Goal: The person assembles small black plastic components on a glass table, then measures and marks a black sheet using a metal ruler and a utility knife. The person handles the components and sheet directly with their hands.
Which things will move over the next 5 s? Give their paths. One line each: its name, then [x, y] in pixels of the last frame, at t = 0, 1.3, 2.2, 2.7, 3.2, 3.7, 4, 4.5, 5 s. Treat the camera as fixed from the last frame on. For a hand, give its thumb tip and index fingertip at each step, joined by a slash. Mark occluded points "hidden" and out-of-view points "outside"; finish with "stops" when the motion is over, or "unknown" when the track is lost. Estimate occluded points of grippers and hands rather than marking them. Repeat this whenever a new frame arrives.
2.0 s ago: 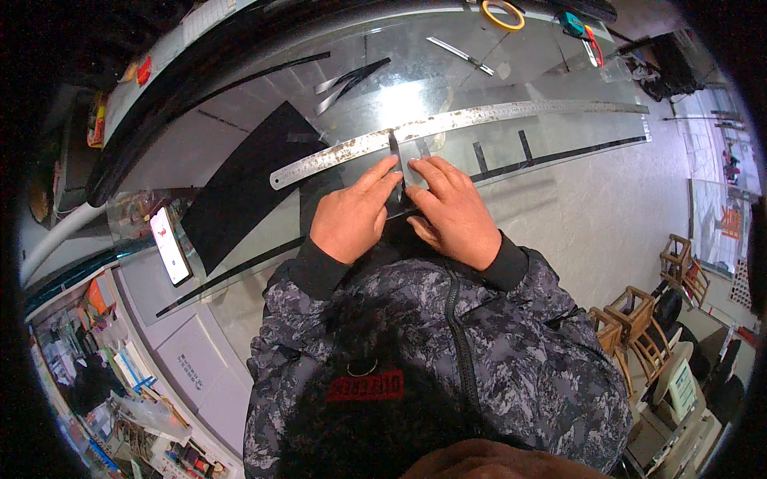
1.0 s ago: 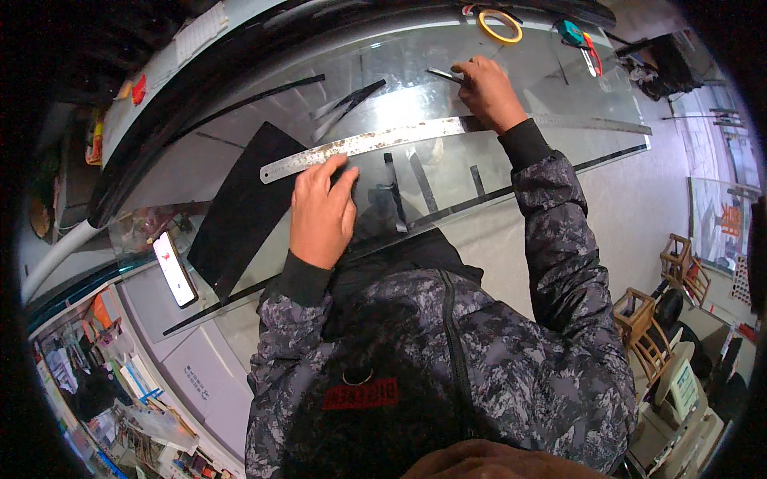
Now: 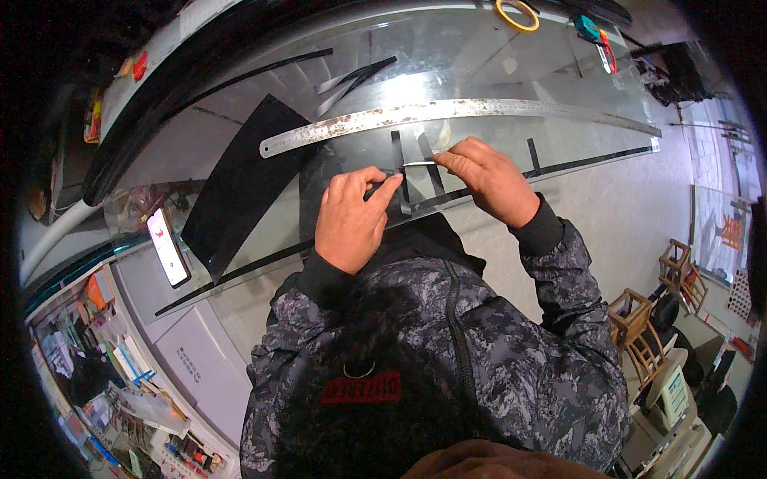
slim metal utility knife: [431, 163] [439, 167] [470, 140] [468, 128] [476, 133] [490, 135] stops
short black plastic strip: hidden hidden [395, 148] [392, 146] [387, 150] [390, 249] [386, 242] [389, 239] [395, 230]
left hand: [375, 211]/[396, 177] [374, 207]/[398, 177] [382, 154]/[374, 131] [388, 135]/[378, 130] [371, 144]/[360, 145] [373, 236]/[384, 246] [366, 230]/[375, 241] [382, 235]/[392, 239] [389, 236]/[397, 243]
right hand: [465, 176]/[439, 155] [461, 180]/[458, 173] [491, 153]/[485, 140] [483, 143]/[479, 126] [479, 160]/[484, 142] [424, 250]/[419, 246] [408, 250]/[398, 229] [395, 242]/[388, 233] [397, 224]/[394, 224]

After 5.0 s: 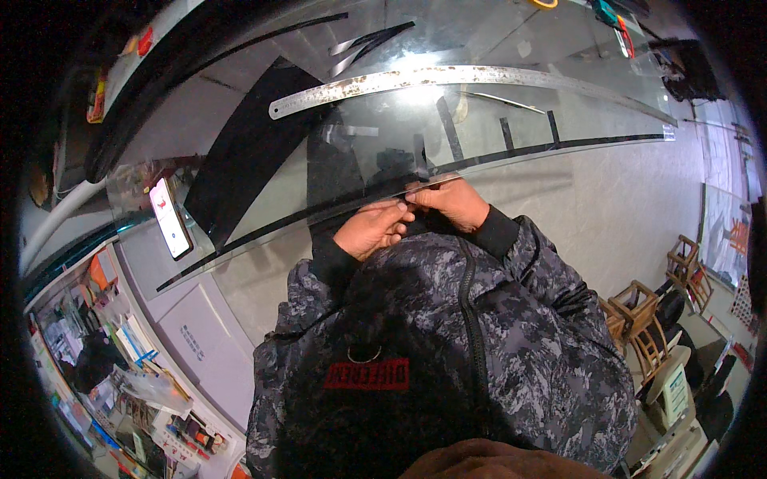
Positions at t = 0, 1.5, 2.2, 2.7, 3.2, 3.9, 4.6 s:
short black plastic strip: [406, 201] [396, 166] [400, 171] stops
left hand: [400, 207]/[408, 216] [381, 144]/[389, 162] [391, 156]/[394, 164] stops
right hand: [409, 195]/[406, 196] [400, 174]/[405, 173] [403, 180]/[404, 182] [413, 193]/[406, 188] stops

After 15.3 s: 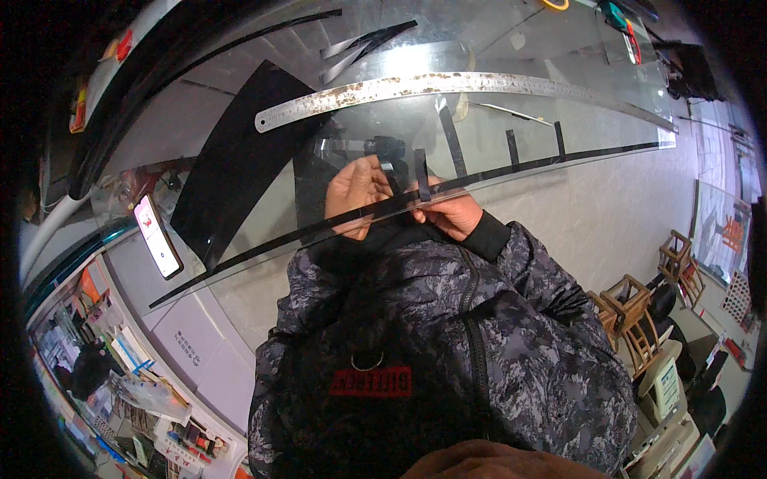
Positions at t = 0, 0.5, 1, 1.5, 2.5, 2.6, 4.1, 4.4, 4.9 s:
short black plastic strip: [422, 175] [422, 175] [422, 175] [422, 175] [422, 175] [422, 175] [411, 157] [404, 208] [381, 210]
left hand: [362, 161]/[382, 164] [357, 165]/[367, 151] [362, 159]/[368, 145] [368, 176]/[378, 156] [418, 191]/[414, 144] [419, 182]/[411, 130] [397, 175]/[392, 169] [401, 223]/[400, 221] [363, 208]/[366, 211]
right hand: [418, 203]/[410, 192] [414, 197]/[406, 192] [412, 196]/[406, 187] [410, 198]/[406, 187] [415, 203]/[405, 200] [416, 203]/[405, 200] [412, 196]/[401, 192] [414, 207]/[400, 197] [407, 210]/[390, 210]

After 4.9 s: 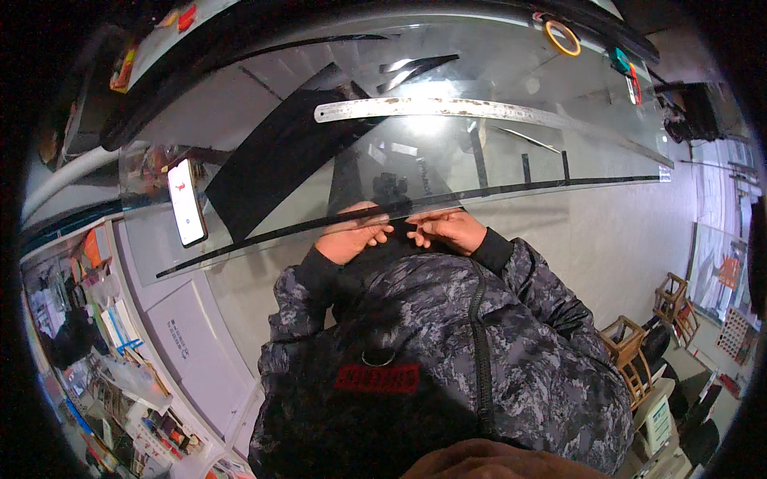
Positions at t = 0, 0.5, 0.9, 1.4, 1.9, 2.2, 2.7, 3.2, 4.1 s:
short black plastic strip: [399, 223] [371, 205] [372, 202] [370, 201] [374, 204] stops
left hand: [383, 219]/[384, 223] [360, 190]/[363, 196] [361, 180]/[363, 189] [366, 178]/[362, 181] [372, 176]/[367, 182] [370, 177]/[366, 181] [370, 177]/[365, 178] [370, 178]/[365, 183] [340, 148]/[352, 153]
right hand: [422, 226]/[406, 226] [389, 218]/[383, 219] [384, 220]/[376, 218] [383, 223]/[374, 218] [382, 227]/[367, 223] [383, 230]/[367, 223] [384, 233]/[367, 227] [384, 238]/[373, 237] [387, 240]/[370, 236]

